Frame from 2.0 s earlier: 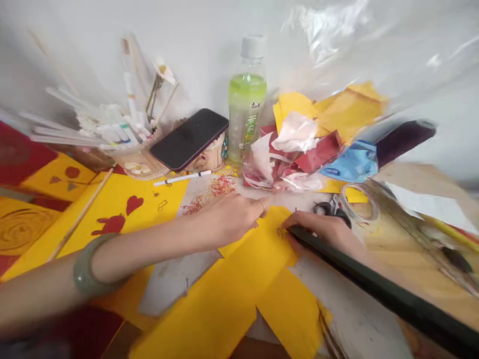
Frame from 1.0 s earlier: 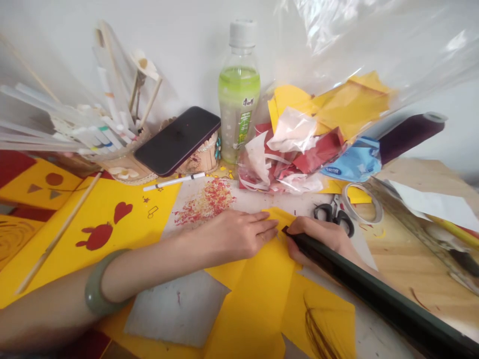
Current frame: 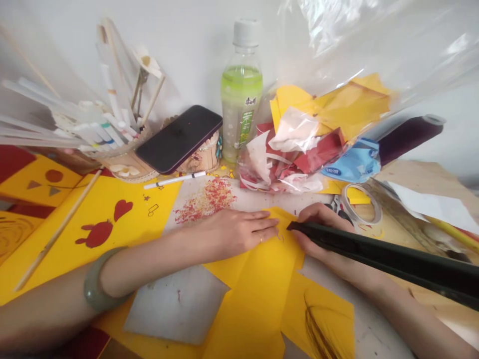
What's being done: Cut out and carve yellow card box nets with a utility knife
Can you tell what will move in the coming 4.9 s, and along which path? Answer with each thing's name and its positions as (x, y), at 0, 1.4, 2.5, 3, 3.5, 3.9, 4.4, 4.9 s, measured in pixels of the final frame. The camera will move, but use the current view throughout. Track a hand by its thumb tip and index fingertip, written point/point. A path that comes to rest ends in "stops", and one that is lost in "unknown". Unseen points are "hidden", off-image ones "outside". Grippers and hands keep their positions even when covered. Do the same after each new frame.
black utility knife: (385, 259) (372, 284) (383, 265) (381, 265) (381, 260) (403, 257) (425, 265) (413, 262)
left hand: (258, 236)/(275, 231) (257, 235)/(274, 231) (257, 236)/(273, 231) (256, 235)/(274, 230) (259, 236)/(273, 230) (263, 228)/(271, 229) (278, 222)/(278, 223) (284, 202)/(283, 201)
right hand: (294, 230)/(297, 227) (291, 239)/(289, 244) (293, 237)/(292, 237) (292, 236)/(291, 235) (289, 232)/(291, 231) (295, 227)/(297, 222) (304, 223)/(304, 220) (305, 224)/(305, 222)

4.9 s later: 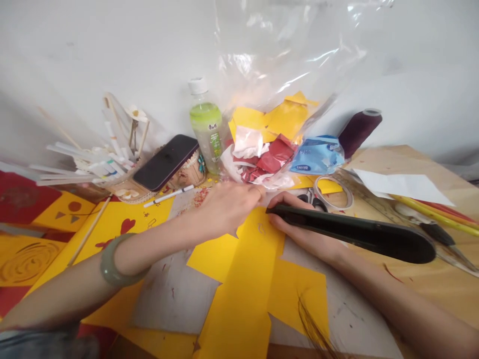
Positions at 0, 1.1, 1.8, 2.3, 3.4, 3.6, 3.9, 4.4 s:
black utility knife: (352, 230) (354, 230) (374, 199) (365, 207) (358, 218) (343, 221) (329, 221) (313, 236)
yellow card box net: (249, 279) (249, 279) (251, 282) (256, 283) (284, 282) (282, 276) (279, 266) (269, 261)
right hand: (271, 215)/(272, 213) (272, 216)/(274, 216) (286, 201)/(292, 203) (285, 206)/(292, 201) (270, 224)/(274, 219) (261, 226)/(263, 222) (259, 225)/(261, 223) (259, 232)/(260, 231)

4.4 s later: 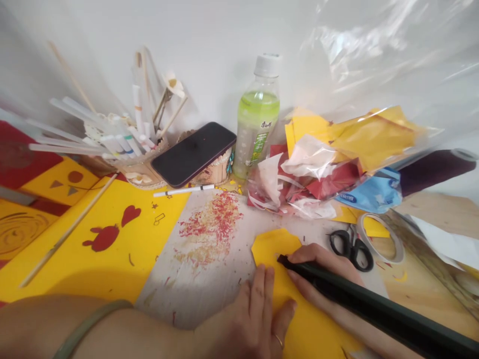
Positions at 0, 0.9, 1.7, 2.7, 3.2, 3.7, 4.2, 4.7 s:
black utility knife: (378, 309) (417, 278) (413, 324) (347, 323) (338, 321) (346, 321) (354, 321) (387, 328)
yellow card box net: (303, 317) (290, 303) (247, 297) (255, 293) (254, 294) (254, 292) stops
left hand: (284, 323)/(292, 295) (263, 306)/(286, 272) (268, 285)/(283, 270) (268, 290)/(289, 273) (271, 289)/(288, 272) (270, 288)/(288, 272) (268, 290)/(287, 274) (267, 289)/(284, 277)
right hand: (291, 270)/(291, 268) (309, 249)/(312, 247) (308, 263)/(311, 262) (303, 277)/(304, 281) (301, 281)/(303, 296) unknown

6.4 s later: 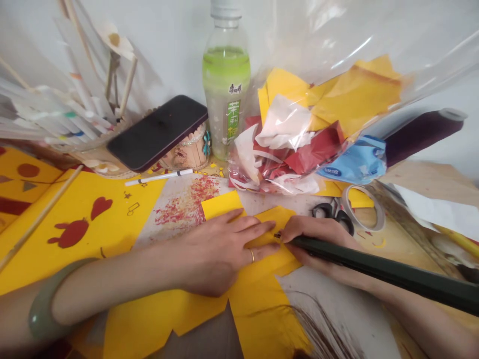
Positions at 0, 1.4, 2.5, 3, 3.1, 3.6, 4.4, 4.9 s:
black utility knife: (380, 267) hidden (326, 292) (336, 293) (340, 295) (395, 291) (392, 307) (387, 314)
left hand: (243, 262)/(280, 247) (244, 261)/(272, 236) (242, 260)/(271, 236) (241, 259)/(271, 235) (239, 260)/(270, 235) (238, 257)/(272, 237) (241, 253)/(270, 242) (245, 253)/(272, 237)

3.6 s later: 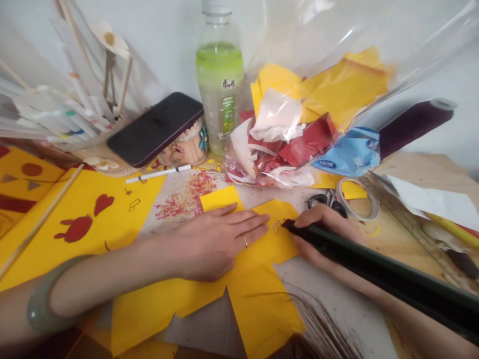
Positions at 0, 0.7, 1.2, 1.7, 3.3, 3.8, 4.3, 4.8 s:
black utility knife: (382, 271) (380, 287) (375, 293) (356, 302) (361, 265) (370, 272) (371, 282) (352, 279)
yellow card box net: (228, 259) (227, 258) (227, 257) (227, 257) (226, 258) (220, 238) (224, 226) (221, 225)
left hand: (236, 247)/(269, 228) (239, 244)/(268, 233) (243, 244)/(269, 228) (254, 243)/(270, 229) (251, 244)/(270, 230) (244, 235)/(258, 231) (238, 258)/(253, 245) (238, 257)/(253, 247)
right hand: (293, 234)/(297, 231) (287, 243)/(286, 240) (287, 243)/(285, 242) (292, 248)/(289, 256) (290, 242)/(288, 247) (287, 274)/(291, 265) (277, 254)/(274, 252) (273, 252)/(270, 256)

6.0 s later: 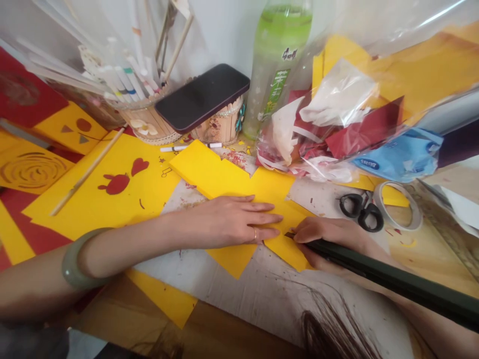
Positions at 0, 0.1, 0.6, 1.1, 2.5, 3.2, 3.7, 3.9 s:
black utility knife: (385, 275) (384, 265) (391, 272) (396, 271) (450, 272) (472, 277) (456, 273) (450, 270)
yellow card box net: (247, 206) (246, 206) (247, 207) (247, 207) (246, 211) (246, 210) (258, 214) (258, 214)
left hand: (260, 242)/(276, 234) (261, 241)/(277, 233) (256, 237)/(275, 232) (257, 237)/(273, 235) (285, 232)/(285, 233) (293, 225)/(288, 226) unknown
right hand: (303, 243)/(300, 252) (302, 238)/(300, 244) (298, 239)/(297, 240) (299, 239)/(297, 239) (315, 222)/(318, 219) (321, 220)/(322, 214) (326, 222)/(324, 218) (324, 222)/(322, 219)

